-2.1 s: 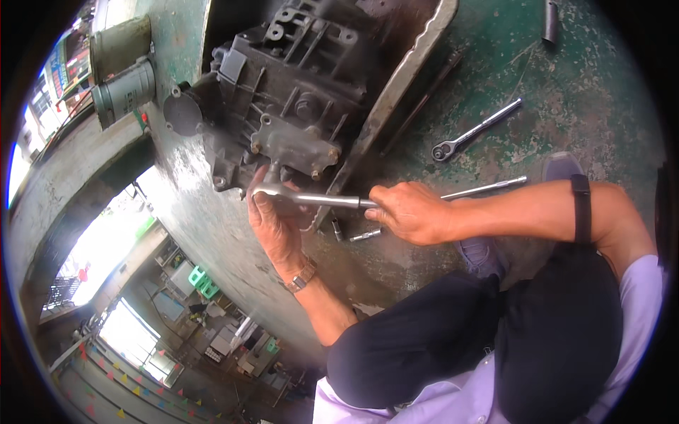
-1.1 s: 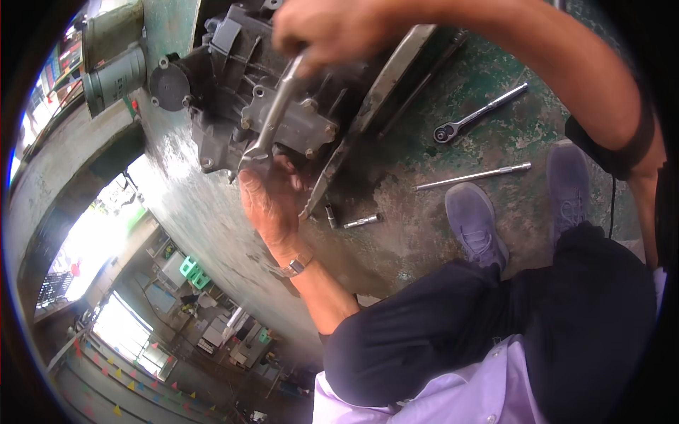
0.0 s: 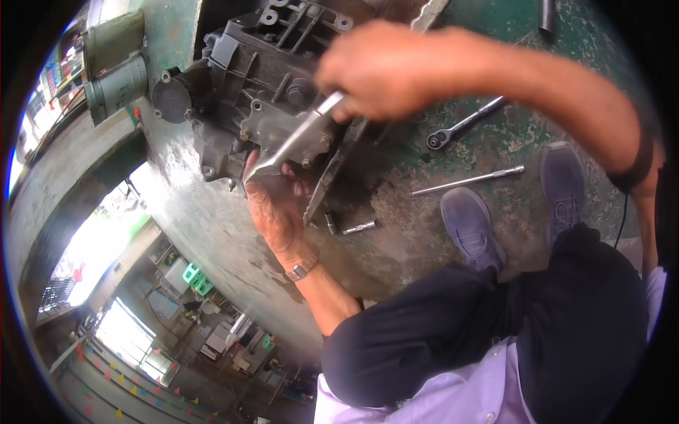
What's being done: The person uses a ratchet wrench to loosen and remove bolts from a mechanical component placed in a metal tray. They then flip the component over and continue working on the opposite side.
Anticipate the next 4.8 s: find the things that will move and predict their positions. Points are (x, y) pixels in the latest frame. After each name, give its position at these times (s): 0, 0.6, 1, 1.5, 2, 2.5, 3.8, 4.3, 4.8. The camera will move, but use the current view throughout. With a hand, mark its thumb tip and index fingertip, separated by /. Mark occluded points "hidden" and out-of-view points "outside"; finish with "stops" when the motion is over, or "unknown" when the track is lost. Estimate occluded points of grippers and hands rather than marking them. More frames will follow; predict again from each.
large long-handled ratchet wrench: (313, 119) (334, 185) (265, 117) (326, 158) (329, 192) (312, 130) (327, 156) (340, 162) (333, 163)
left hand: (243, 186)/(257, 152) (246, 187)/(251, 158) (239, 188)/(254, 164) (244, 183)/(254, 159) (244, 182)/(252, 157) (247, 184)/(256, 158) (252, 175)/(257, 154) (207, 185)/(214, 176) (225, 162)/(228, 157)
right hand: (339, 123)/(345, 112) (361, 200)/(374, 191) (314, 92)/(316, 81) (355, 159)/(365, 148) (362, 197)/(375, 187) (336, 132)/(346, 114) (354, 151)/(371, 140) (374, 165)/(382, 155) (371, 162)/(389, 150)

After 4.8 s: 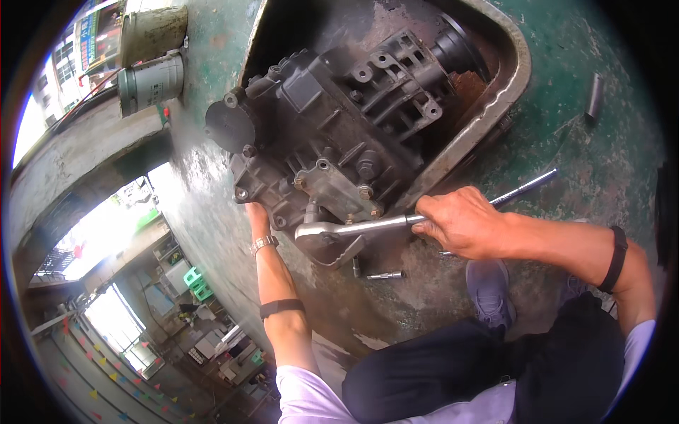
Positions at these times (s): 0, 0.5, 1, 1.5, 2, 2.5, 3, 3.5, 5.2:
large long-handled ratchet wrench: (382, 224) (387, 180) (399, 191) (390, 236) (340, 146) (363, 148) (406, 202) (398, 249) (410, 165)
gray metal gearbox: (324, 138) (317, 134) (321, 140) (320, 139) (320, 148) (327, 144) (340, 145) (331, 139) (315, 155)
rectangular metal tray: (382, 122) (370, 112) (361, 131) (356, 117) (349, 133) stops
left hand: (257, 190)/(261, 184) (285, 222)/(284, 217) (298, 228)/(295, 226) (310, 230)/(308, 234) (310, 233)/(304, 236) (303, 234)/(300, 234) (312, 236)/(304, 234) (307, 241)/(302, 240) (314, 234)/(318, 234)
right hand: (419, 229)/(436, 219) (427, 174)/(445, 160) (435, 194)/(460, 181) (410, 259)/(427, 254) (379, 121)/(391, 89) (399, 129)/(415, 100) (437, 209)/(459, 195) (429, 263)/(448, 256) (447, 158)/(456, 144)

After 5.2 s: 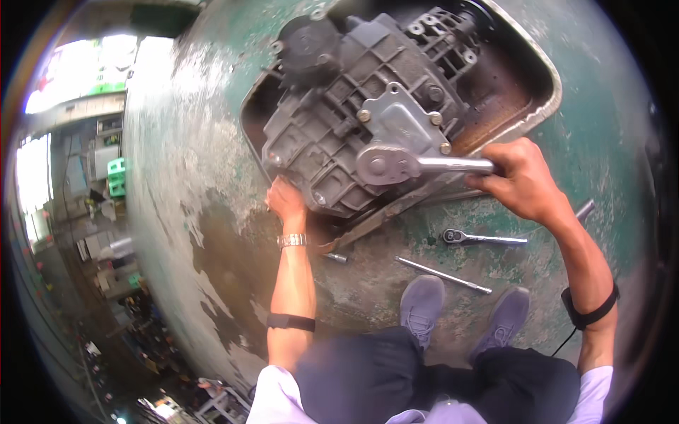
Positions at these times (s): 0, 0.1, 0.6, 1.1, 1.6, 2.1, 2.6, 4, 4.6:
large long-handled ratchet wrench: (451, 165) (476, 145) (466, 182) (454, 185) (451, 183) (428, 205) (451, 182) (461, 165) (454, 180)
left hand: (282, 179)/(284, 182) (284, 174)/(289, 180) (289, 168)/(294, 175) (292, 166)/(298, 173) (292, 166)/(298, 175) (291, 167)/(297, 175) stops
right hand: (483, 177)/(494, 173) (491, 170)/(504, 172) (479, 217)/(482, 243) (464, 217)/(468, 241) (457, 216)/(457, 236) (423, 233)/(433, 240) (454, 202)/(471, 199) (478, 185)/(482, 176) (464, 208)/(458, 230)

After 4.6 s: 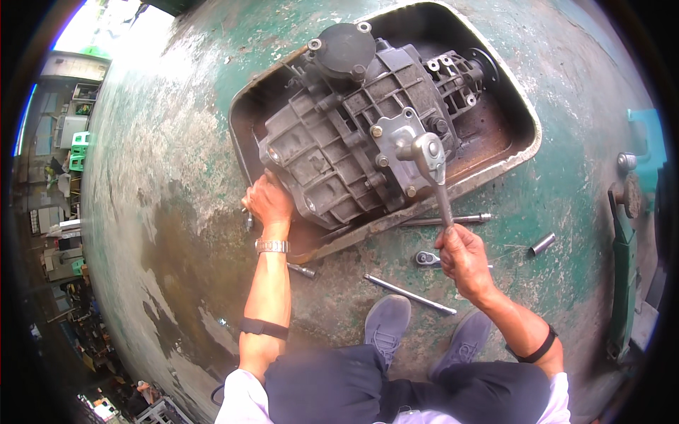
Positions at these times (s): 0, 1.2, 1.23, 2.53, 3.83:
large long-handled ratchet wrench: (443, 204) (493, 274) (492, 273) (499, 279) (499, 279)
gray metal gearbox: (363, 125) (363, 125) (363, 125) (363, 125) (375, 131)
left hand: (270, 172)/(271, 182) (261, 172)/(263, 178) (260, 173)/(262, 179) (275, 192)/(261, 170) (282, 183)/(285, 172)
right hand: (449, 229)/(440, 250) (497, 288)/(505, 280) (499, 288)/(507, 280) (574, 171)/(576, 159) (444, 132)/(460, 110)

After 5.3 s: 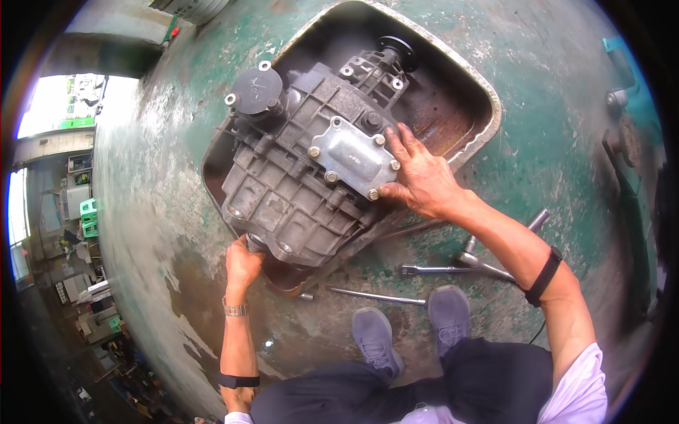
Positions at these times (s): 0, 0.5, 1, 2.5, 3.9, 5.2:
gray metal gearbox: (308, 154) (304, 156) (328, 148) (327, 146) (316, 159) (307, 174)
left hand: (259, 250)/(256, 237) (260, 247)/(257, 238) (277, 242)/(267, 231) (254, 240)/(261, 233) (257, 232)/(256, 228) (270, 250)/(261, 247)
right hand: (381, 190)/(392, 129) (380, 186)/(389, 127) (416, 144)/(415, 107) (426, 141)/(430, 108) (477, 178)/(476, 155) (357, 169)/(382, 120)

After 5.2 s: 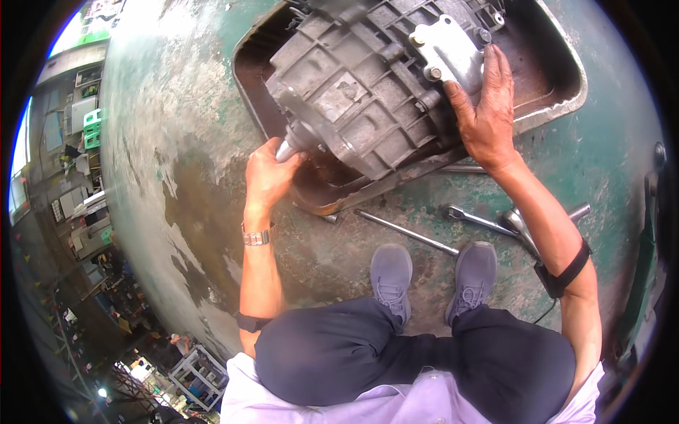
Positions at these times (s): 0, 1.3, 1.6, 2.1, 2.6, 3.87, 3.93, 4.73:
large long-handled ratchet wrench: (525, 235) (525, 235) (525, 235) (525, 235) (525, 235) (562, 173) (558, 161) (554, 91)
gray metal gearbox: (377, 74) (413, 32) (416, 40) (421, 16) (422, 6) stops
rectangular metal tray: (403, 90) (395, 86) (399, 90) (425, 68) (429, 51) stops
left hand: (303, 154)/(291, 149) (433, 145)/(424, 153) (427, 150)/(422, 159) (501, 114)/(497, 131) (446, 127)/(444, 133) (446, 98)/(452, 116) (453, 93)/(458, 114) (482, 91)/(486, 100)
right hand: (447, 83)/(490, 46) (493, 77)/(509, 53) (498, 80)/(499, 55) (528, 19)/(515, 3) (542, 209)/(550, 199) (532, 187)/(535, 162) (522, 167)/(523, 146) (509, 118)/(512, 107)

